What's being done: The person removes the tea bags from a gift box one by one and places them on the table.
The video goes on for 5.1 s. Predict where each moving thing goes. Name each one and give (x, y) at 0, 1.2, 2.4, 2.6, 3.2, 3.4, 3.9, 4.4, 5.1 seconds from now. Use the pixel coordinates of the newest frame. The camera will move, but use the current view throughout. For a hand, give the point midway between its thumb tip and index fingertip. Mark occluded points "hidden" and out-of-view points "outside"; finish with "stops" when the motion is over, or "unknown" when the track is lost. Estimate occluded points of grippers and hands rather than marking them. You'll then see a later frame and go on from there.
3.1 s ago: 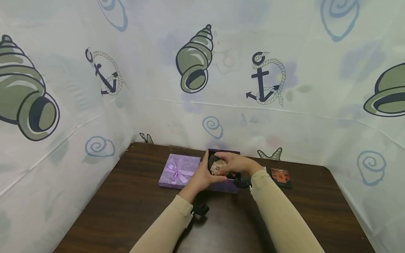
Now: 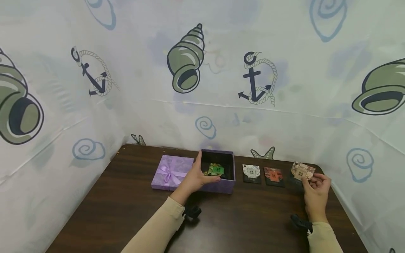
beige and black tea bag: (301, 174) (294, 179) stops
right hand: (303, 174) (296, 180) (295, 176) (299, 176) (269, 156) (241, 153) (210, 159) (210, 160) (210, 169)

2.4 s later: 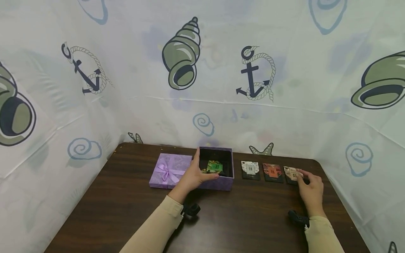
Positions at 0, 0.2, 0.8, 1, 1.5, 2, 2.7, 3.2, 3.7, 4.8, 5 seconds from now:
green and black tea bag: (215, 167) (215, 167) (215, 167) (215, 167) (215, 167) (213, 167) (209, 167) (209, 170) (208, 172) (207, 167) (207, 165)
right hand: (295, 174) (299, 174) (268, 154) (239, 151) (208, 157) (208, 159) (208, 168) (211, 173) (210, 174) (203, 162) (203, 157)

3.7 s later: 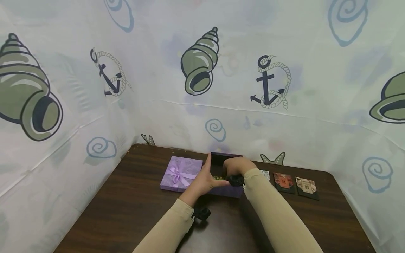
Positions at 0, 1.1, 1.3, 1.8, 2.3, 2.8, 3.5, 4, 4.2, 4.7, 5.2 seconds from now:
green and black tea bag: (218, 177) (218, 171) (219, 170) (219, 164) (223, 161) (241, 161) (255, 171) (264, 187) (267, 194) (266, 198) (265, 199)
right hand: (221, 180) (215, 167) (215, 162) (218, 160) (224, 162) (242, 156) (253, 168) (264, 184) (266, 189) (262, 193) (259, 196)

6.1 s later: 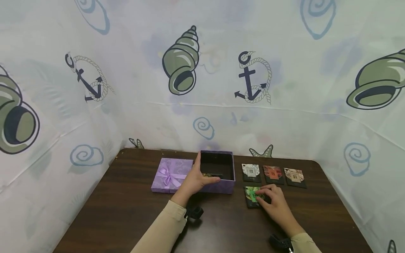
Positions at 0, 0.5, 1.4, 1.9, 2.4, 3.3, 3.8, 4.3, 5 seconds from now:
green and black tea bag: (254, 196) (255, 198) (253, 198) (249, 203) stops
right hand: (249, 196) (251, 195) (251, 190) (234, 169) (213, 159) (203, 170) (204, 174) stops

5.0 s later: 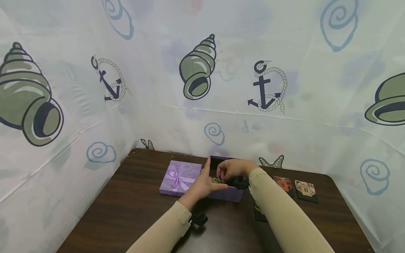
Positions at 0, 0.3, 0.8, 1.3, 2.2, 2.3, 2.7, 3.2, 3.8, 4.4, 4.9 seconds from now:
green and black tea bag: (217, 180) (216, 179) (219, 178) (219, 176) (219, 176) (219, 175) (221, 172) (235, 173) (262, 184) (289, 206) (289, 211)
right hand: (216, 180) (214, 178) (213, 171) (213, 168) (214, 170) (215, 169) (221, 168) (235, 170) (262, 183) (289, 201) (287, 206)

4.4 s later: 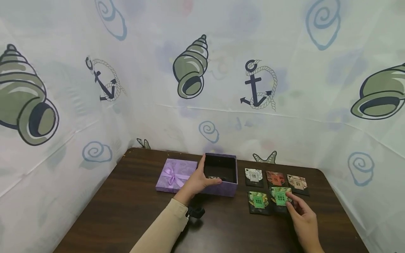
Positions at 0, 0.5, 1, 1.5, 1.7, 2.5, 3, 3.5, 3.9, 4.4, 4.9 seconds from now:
right hand: (280, 195) (279, 199) (278, 199) (278, 199) (278, 200) (278, 203) (278, 203) (280, 198) (264, 179) (233, 167) (218, 158)

